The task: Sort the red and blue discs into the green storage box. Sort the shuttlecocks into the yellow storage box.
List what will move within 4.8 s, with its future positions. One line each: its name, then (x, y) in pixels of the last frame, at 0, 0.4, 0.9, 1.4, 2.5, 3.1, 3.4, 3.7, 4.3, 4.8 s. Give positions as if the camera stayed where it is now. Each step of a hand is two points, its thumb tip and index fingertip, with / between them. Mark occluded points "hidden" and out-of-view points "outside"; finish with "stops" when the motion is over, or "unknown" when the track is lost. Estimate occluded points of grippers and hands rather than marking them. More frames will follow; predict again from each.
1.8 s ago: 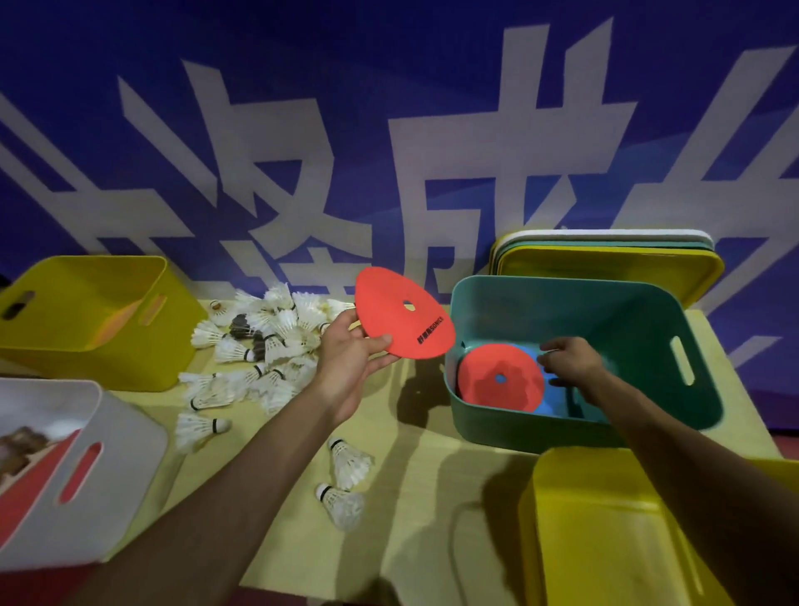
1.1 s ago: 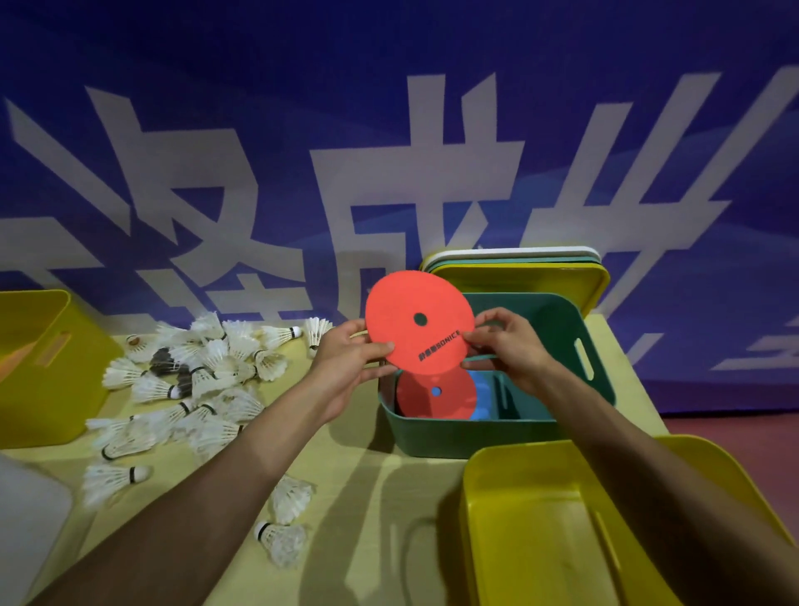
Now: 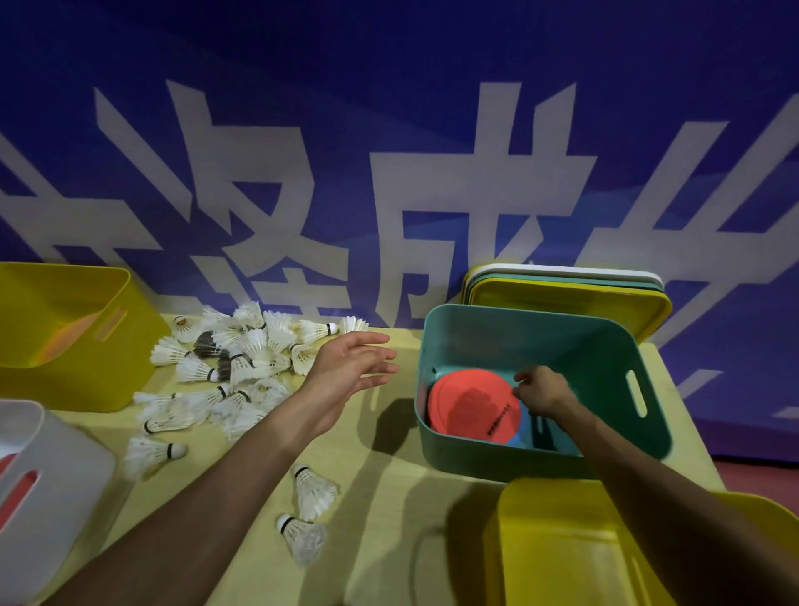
white shuttlecock: hidden hidden (215, 448) (244, 451) (302, 419) (511, 468) (553, 496) (540, 553) stops
white shuttlecock: (313, 491) (313, 491) (313, 491) (304, 478) (348, 429) (567, 496) (624, 573) (611, 587) stops
left hand: (386, 352)/(389, 339) (352, 372)/(356, 359) (216, 415)/(223, 405) (231, 463)/(219, 454) (290, 448)/(279, 428) (530, 551)/(521, 498) (582, 568)/(567, 498) (549, 534)/(555, 502) (306, 480)/(314, 455) (209, 472)/(218, 454)
right hand: (517, 391)/(515, 381) (459, 331)/(447, 312) (292, 398)/(304, 364) (285, 470)/(312, 447) (331, 429)/(354, 410) (562, 490)/(568, 470) (619, 554)/(624, 534) (616, 542)/(617, 521) (348, 516)/(357, 492) (268, 529)/(303, 490)

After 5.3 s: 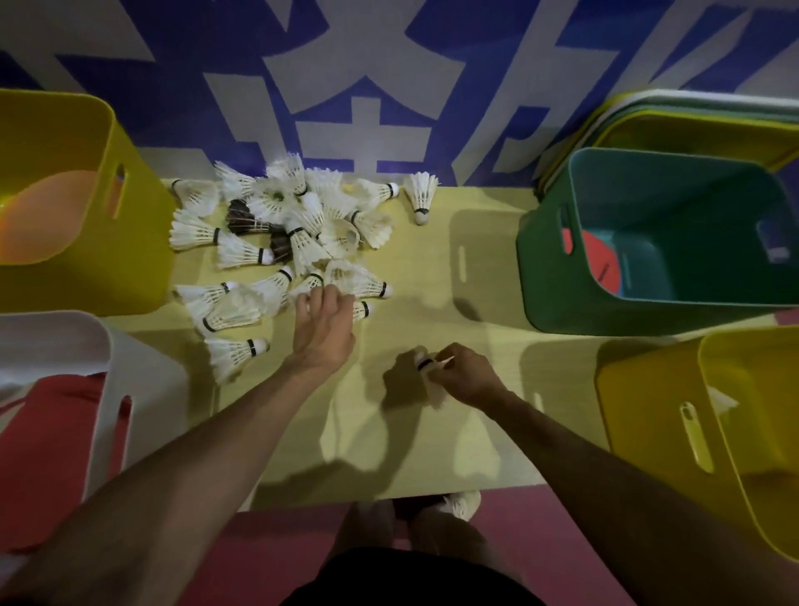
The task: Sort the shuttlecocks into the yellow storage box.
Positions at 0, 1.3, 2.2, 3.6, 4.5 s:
white shuttlecock: (431, 371) outside outside hidden hidden
white shuttlecock: (353, 310) (742, 379) (709, 487) stops
white shuttlecock: (233, 355) (233, 355) (233, 355) (260, 355) (497, 357)
white shuttlecock: (360, 280) (360, 280) (360, 280) (362, 292) (544, 320)
left hand: (342, 332)/(347, 300) outside/(781, 374) (653, 361)/(655, 334) (264, 368)/(249, 341) (511, 367)/(500, 359)
right hand: (423, 360)/(438, 359) (797, 388)/(780, 374) (703, 354)/(700, 344) (370, 309)/(382, 286) (560, 337)/(553, 320)

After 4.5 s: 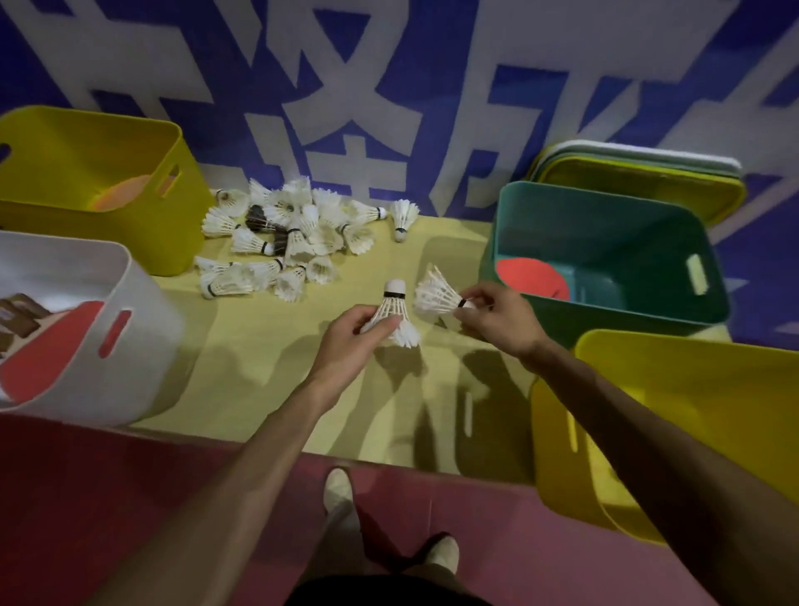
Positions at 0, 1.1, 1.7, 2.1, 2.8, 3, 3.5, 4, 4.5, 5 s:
white shuttlecock: (393, 314) (696, 507) hidden hidden hidden hidden hidden hidden hidden hidden
white shuttlecock: (441, 294) (706, 450) hidden hidden hidden hidden hidden hidden hidden hidden
white shuttlecock: (263, 272) (263, 272) (263, 272) (269, 267) (271, 270) (260, 262) (377, 269) (656, 391) (670, 477) hidden
white shuttlecock: (321, 269) (321, 269) (321, 269) (321, 269) (344, 275) (350, 272) (437, 282) (682, 401) (690, 426) hidden
left hand: (397, 317)/(396, 316) (614, 359)/(620, 353) (320, 277)/(328, 269) (259, 263)/(258, 253) (276, 273)/(261, 251) (270, 264)/(251, 251) (376, 278)/(374, 257) (668, 404)/(651, 374) (662, 400)/(654, 379) (460, 310)/(471, 294)
right hand: (456, 311)/(457, 300) (655, 363)/(648, 358) (379, 278)/(385, 274) (317, 260)/(339, 264) (333, 275)/(352, 287) (338, 273)/(361, 275) (439, 269)/(451, 256) (690, 378)/(689, 370) (696, 409)/(692, 404) (519, 309)/(514, 308)

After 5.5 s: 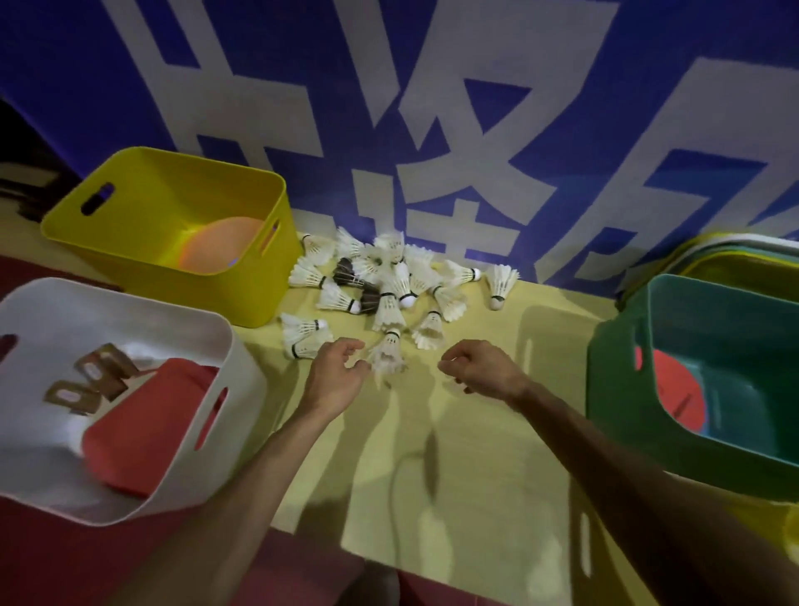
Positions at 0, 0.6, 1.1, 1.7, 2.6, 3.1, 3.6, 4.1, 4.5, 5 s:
white shuttlecock: (310, 345) (323, 356) (373, 395) (553, 456) outside hidden hidden hidden hidden hidden
white shuttlecock: (386, 354) (390, 355) (434, 404) (639, 458) outside hidden hidden hidden hidden hidden
white shuttlecock: (300, 327) (300, 327) (300, 327) (300, 327) (300, 327) (300, 327) (300, 327) (313, 326) (319, 340) (338, 413)
white shuttlecock: (428, 330) (428, 330) (428, 330) (428, 330) (428, 330) (428, 330) (428, 330) (430, 322) (445, 373) (461, 425)
left hand: (361, 361)/(363, 345) (317, 370)/(318, 334) (383, 401)/(368, 381) (563, 453)/(541, 430) outside (638, 478)/(643, 443) (352, 349)/(356, 332) (322, 335)/(309, 310) (322, 362)/(324, 333) (335, 413)/(331, 411)
right hand: (436, 363)/(441, 363) (376, 362)/(384, 354) (427, 406)/(443, 385) (636, 461)/(629, 438) outside (709, 479)/(699, 470) (429, 354)/(433, 344) (406, 340)/(417, 321) (441, 379)/(448, 376) (459, 429)/(470, 413)

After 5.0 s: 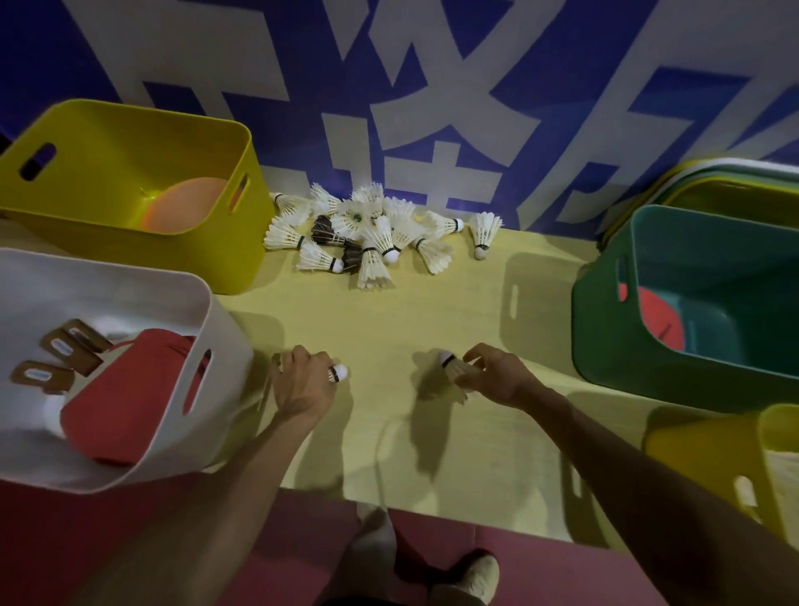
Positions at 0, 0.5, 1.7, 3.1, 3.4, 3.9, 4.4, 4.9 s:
white shuttlecock: (332, 372) (574, 415) outside hidden hidden hidden hidden hidden
white shuttlecock: (457, 372) (686, 422) outside hidden hidden hidden hidden hidden
white shuttlecock: (372, 267) (372, 267) (372, 267) (380, 269) (377, 279) (387, 323) (557, 318) outside
white shuttlecock: (432, 255) (432, 255) (432, 255) (431, 254) (428, 258) (457, 326) (610, 350) outside
left hand: (329, 372)/(325, 371) (582, 394)/(576, 393) outside (371, 258)/(373, 249) (386, 271)/(386, 272) (400, 334)/(381, 320) (577, 319)/(562, 312) outside
right hand: (456, 376)/(465, 360) (702, 409)/(686, 406) outside (427, 266)/(440, 242) (415, 271)/(430, 251) (459, 323)/(471, 317) (629, 333)/(623, 345) outside

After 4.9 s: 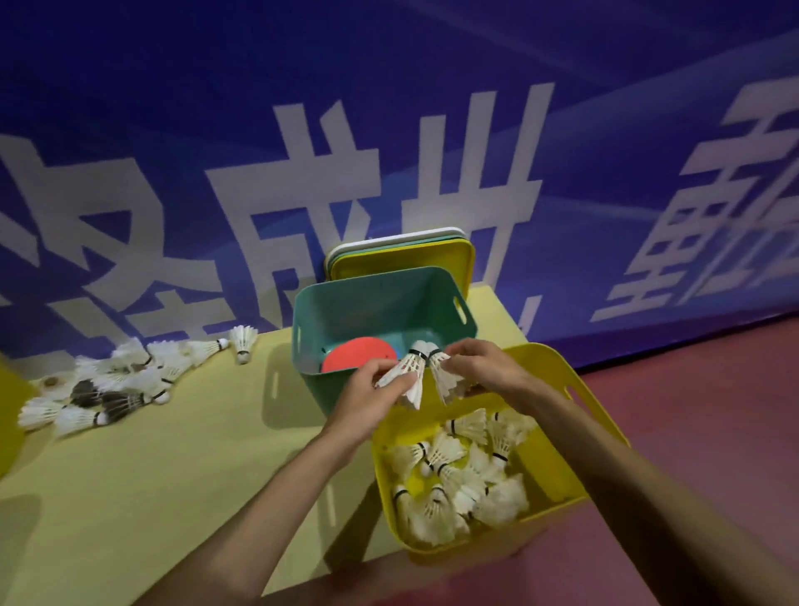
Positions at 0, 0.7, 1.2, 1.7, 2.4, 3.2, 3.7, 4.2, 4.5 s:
white shuttlecock: (407, 372) (432, 429) hidden hidden hidden hidden hidden hidden hidden
white shuttlecock: (444, 372) (470, 425) hidden hidden hidden hidden hidden hidden hidden
black shuttlecock: (122, 404) (122, 404) (122, 404) (122, 404) (127, 400) (182, 403) (214, 432) (225, 441) (294, 400)
white shuttlecock: (151, 386) (151, 386) (151, 386) (151, 386) (152, 381) (226, 410) (260, 424) (270, 390) (343, 367)
left hand: (413, 371)/(408, 364) (408, 382)/(416, 374) (235, 374)/(241, 363) (80, 411)/(87, 398) (113, 410)/(110, 382) (188, 425)/(163, 403) (203, 449)/(204, 443) (205, 449)/(207, 427) (274, 396)/(282, 376)
right hand: (443, 361)/(440, 362) (452, 374)/(455, 376) (290, 369)/(290, 371) (150, 389)/(167, 377) (123, 392)/(140, 357) (197, 415)/(225, 389) (235, 427)/(256, 401) (240, 379)/(262, 355) (321, 352)/(336, 336)

